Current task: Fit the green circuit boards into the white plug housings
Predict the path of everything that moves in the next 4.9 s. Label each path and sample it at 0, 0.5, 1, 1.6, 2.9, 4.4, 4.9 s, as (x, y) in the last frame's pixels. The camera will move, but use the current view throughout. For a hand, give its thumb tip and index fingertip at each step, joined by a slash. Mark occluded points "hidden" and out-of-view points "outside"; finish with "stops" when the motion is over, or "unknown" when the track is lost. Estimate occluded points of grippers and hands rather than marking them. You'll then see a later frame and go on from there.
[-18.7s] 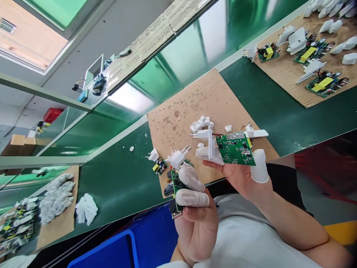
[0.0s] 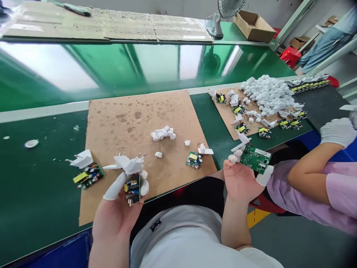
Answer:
green circuit board with white plug: (254, 158) (239, 151) (235, 158) (207, 130) (195, 129) stops
green circuit board with white plug: (133, 186) (171, 181) (172, 174) (179, 173) (165, 182) (175, 173) (175, 173)
green circuit board with white plug: (130, 177) (130, 177) (130, 177) (130, 177) (129, 177) (127, 226) (128, 230)
left hand: (126, 173)/(123, 166) (165, 185)/(165, 169) (176, 180)/(169, 161) (176, 179)/(176, 163) (132, 183)/(127, 171) (96, 225)/(116, 204) unknown
right hand: (265, 158)/(248, 155) (256, 152)/(228, 153) (242, 160)/(230, 148) (201, 137)/(204, 120) (171, 184)/(170, 168) (165, 202)/(158, 202) (161, 210)/(158, 202)

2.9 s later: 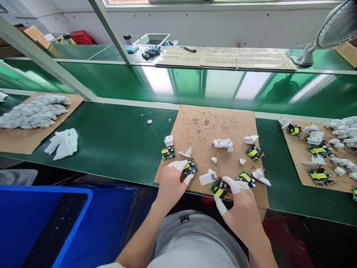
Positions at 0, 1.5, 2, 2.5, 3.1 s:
green circuit board with white plug: (220, 188) (243, 185) stops
green circuit board with white plug: (189, 167) (200, 204) (208, 207) (199, 207) (207, 201)
left hand: (188, 173)/(187, 162) (182, 190)/(193, 183) unknown
right hand: (221, 192)/(224, 177) (238, 205)/(238, 201) (230, 209)/(235, 201) (232, 209)/(234, 200) (243, 224)/(246, 217)

